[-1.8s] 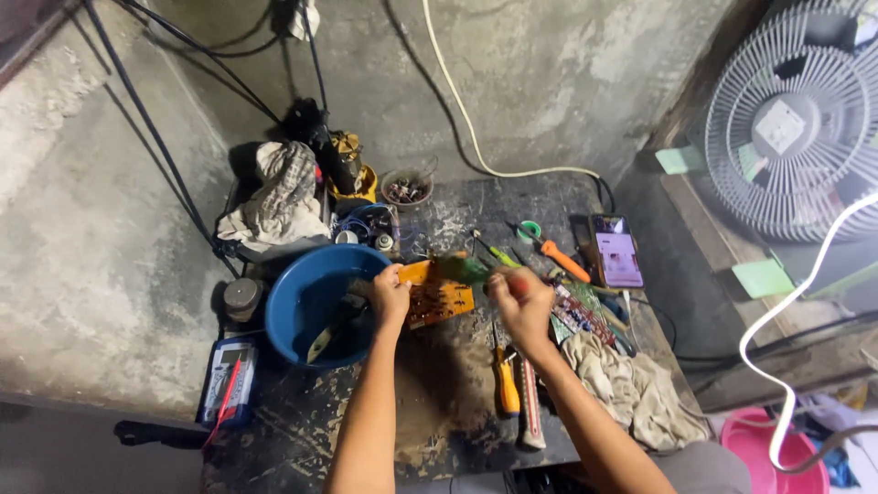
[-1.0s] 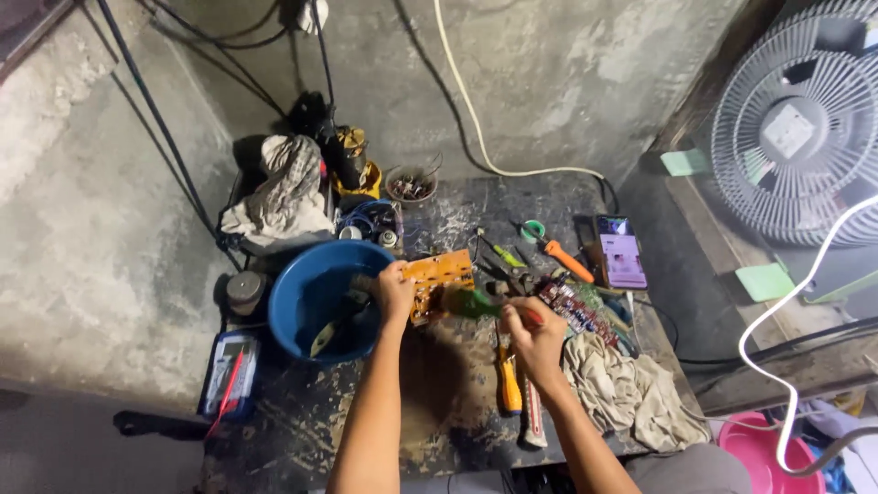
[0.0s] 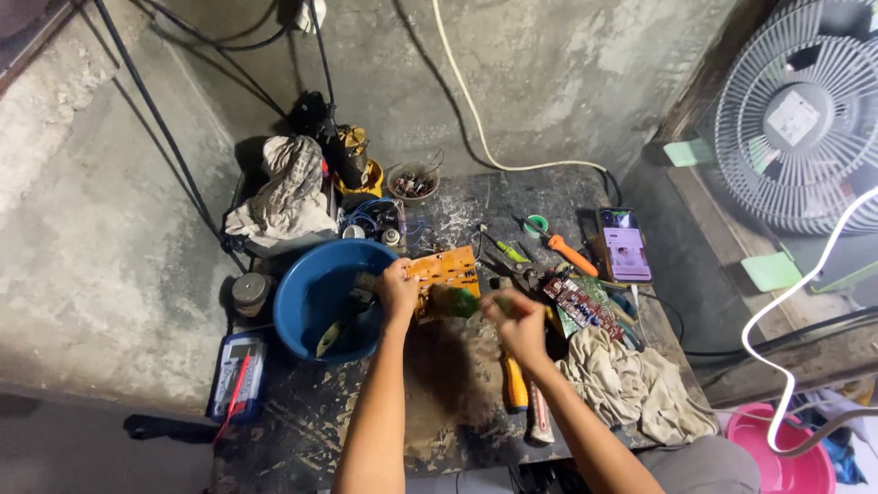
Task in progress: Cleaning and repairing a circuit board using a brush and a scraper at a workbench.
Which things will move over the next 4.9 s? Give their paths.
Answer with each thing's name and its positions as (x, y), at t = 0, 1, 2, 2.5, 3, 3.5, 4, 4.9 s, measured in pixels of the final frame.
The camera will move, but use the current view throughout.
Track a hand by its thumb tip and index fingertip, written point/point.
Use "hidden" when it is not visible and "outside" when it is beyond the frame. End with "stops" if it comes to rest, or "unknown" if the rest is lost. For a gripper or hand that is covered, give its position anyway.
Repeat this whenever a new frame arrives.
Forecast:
green paintbrush with red handle tip: (477, 306) (512, 276) (507, 317) (501, 323) (503, 326) (515, 314) (519, 310) (507, 306)
left hand: (415, 277)/(411, 263) (420, 281)/(419, 267) (423, 296)/(430, 288) (422, 295)/(433, 280) (423, 297)/(432, 283) stops
right hand: (478, 306)/(478, 304) (508, 277)/(509, 272) (508, 322)/(508, 319) (500, 328)/(500, 324) (501, 330)/(500, 326) (512, 315)/(512, 313) (518, 317)/(516, 313) (509, 311)/(505, 310)

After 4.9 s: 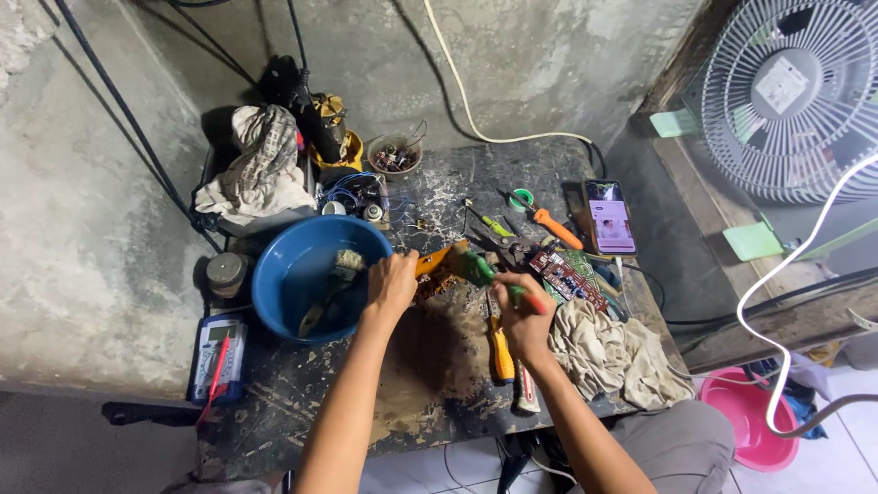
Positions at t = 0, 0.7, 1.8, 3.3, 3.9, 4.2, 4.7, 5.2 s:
green paintbrush with red handle tip: (494, 279) (499, 276) (489, 292) (492, 293) (478, 300) (478, 299) (485, 293) (480, 291)
right hand: (495, 283)/(492, 282) (498, 284)/(497, 281) (490, 300)/(489, 296) (493, 295)/(491, 294) (479, 302)/(478, 300) (476, 302)/(476, 300) (483, 295)/(482, 296) (477, 299)/(478, 297)

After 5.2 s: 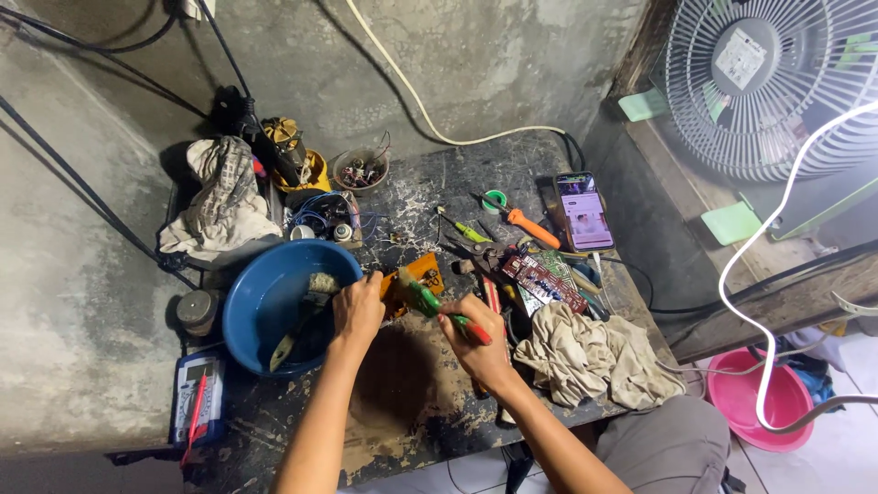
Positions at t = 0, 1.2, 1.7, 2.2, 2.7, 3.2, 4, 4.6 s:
orange and green circuit board: (410, 284) (409, 283) (410, 281) (410, 281) (409, 286) (409, 291) (408, 286) (415, 317)
green paintbrush with red handle tip: (442, 309) (441, 315) (436, 318) (441, 315) (448, 296) (449, 284) (452, 276) (464, 290)
left hand: (368, 294)/(378, 283) (372, 295)/(380, 283) (376, 297)/(379, 283) (371, 294)/(379, 283) (371, 295)/(379, 285) (372, 293)/(381, 282) (374, 293)/(382, 283) (407, 351)/(412, 350)
right hand: (440, 317)/(440, 314) (439, 320)/(438, 317) (433, 324)/(433, 320) (439, 319)/(437, 315) (444, 300)/(445, 296) (444, 290)/(444, 288) (452, 277)/(450, 276) (452, 290)/(455, 287)

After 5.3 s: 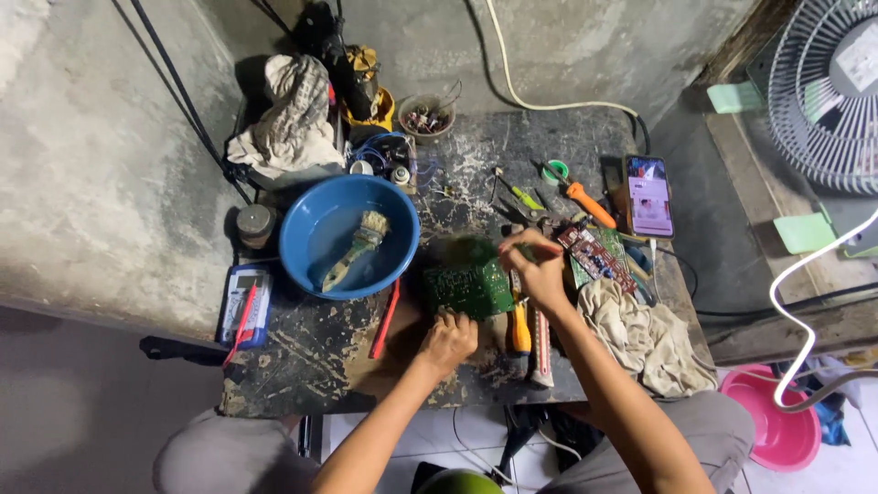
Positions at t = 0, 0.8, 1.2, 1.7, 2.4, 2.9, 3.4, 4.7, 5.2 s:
green paintbrush with red handle tip: (505, 254) (481, 281) (519, 259) (487, 254) (531, 272) (519, 311) (516, 282) (533, 290) (523, 302)
right hand: (502, 248)/(498, 249) (485, 303)/(483, 301) (518, 265)/(514, 257) (489, 260)/(489, 255) (540, 269)/(539, 266) (526, 305)/(528, 304) (532, 278)/(532, 278) (535, 291)/(533, 288) (526, 303)/(524, 300)

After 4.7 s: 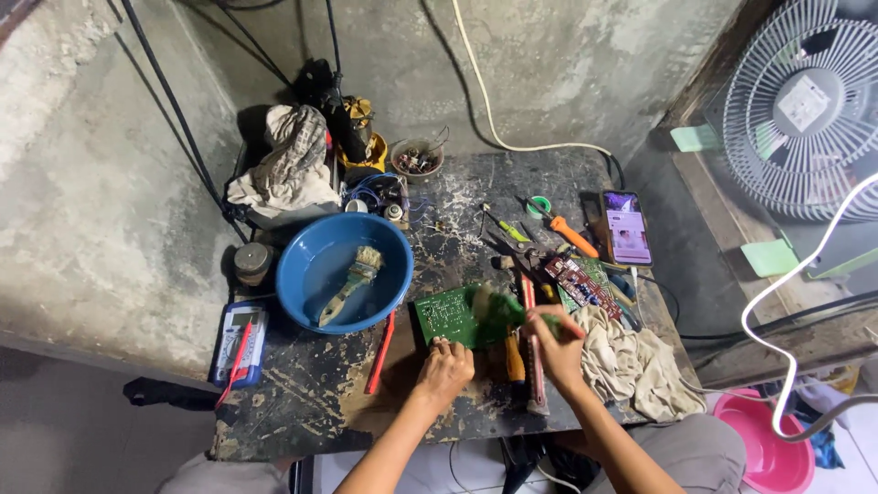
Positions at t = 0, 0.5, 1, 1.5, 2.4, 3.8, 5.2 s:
green paintbrush with red handle tip: (525, 317) (517, 329) (503, 303) (463, 328) (471, 318) (510, 335) (566, 296)
left hand: (452, 354)/(459, 356) (451, 351)/(459, 356) (453, 358)/(459, 363) (457, 350)/(459, 360) (451, 358)/(458, 370) (450, 347)/(460, 356) (444, 315)/(450, 315)
right hand: (528, 318)/(525, 315) (519, 330)/(517, 326) (496, 309)/(497, 301) (456, 339)/(460, 330) (465, 320)/(465, 315) (512, 338)/(512, 333) (579, 306)/(574, 303)

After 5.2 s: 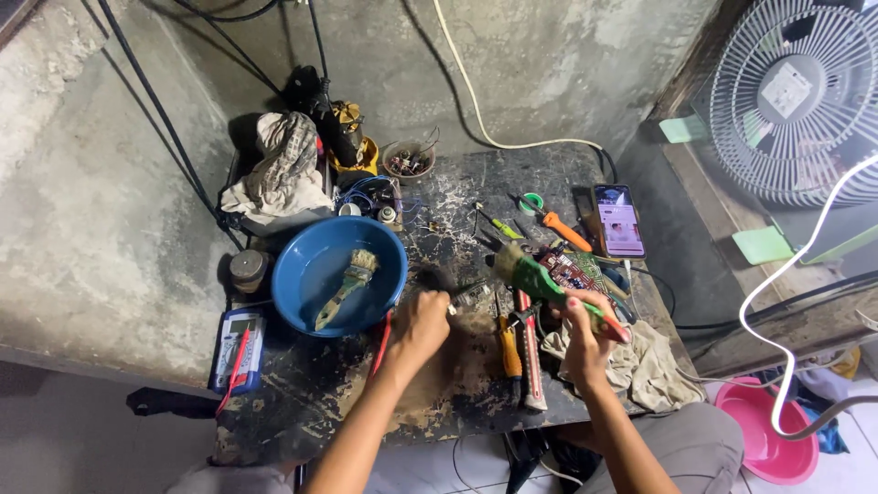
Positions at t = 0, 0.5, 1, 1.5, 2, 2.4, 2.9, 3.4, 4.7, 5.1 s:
orange and green circuit board: (460, 301) (447, 278) stops
green paintbrush with red handle tip: (556, 290) (436, 351) (487, 300) (503, 306) (509, 304) (509, 309) (469, 336) (505, 318) (505, 299) (507, 314)
left hand: (438, 314)/(444, 314) (410, 281)/(423, 273) (416, 283)/(425, 272) (418, 285)/(427, 276) (416, 285)/(428, 272) (415, 284)/(428, 271) (417, 285)/(428, 271) (413, 280)/(426, 274) (417, 287)/(425, 268) (420, 287)/(426, 269)
right hand: (568, 299)/(563, 296) (445, 372)/(439, 365) (486, 323)/(482, 314) (504, 314)/(500, 308) (519, 312)/(514, 308) (517, 315)/(511, 312) (470, 346)/(470, 341) (511, 327)/(505, 323) (505, 314)/(503, 309) (510, 327)/(506, 322)

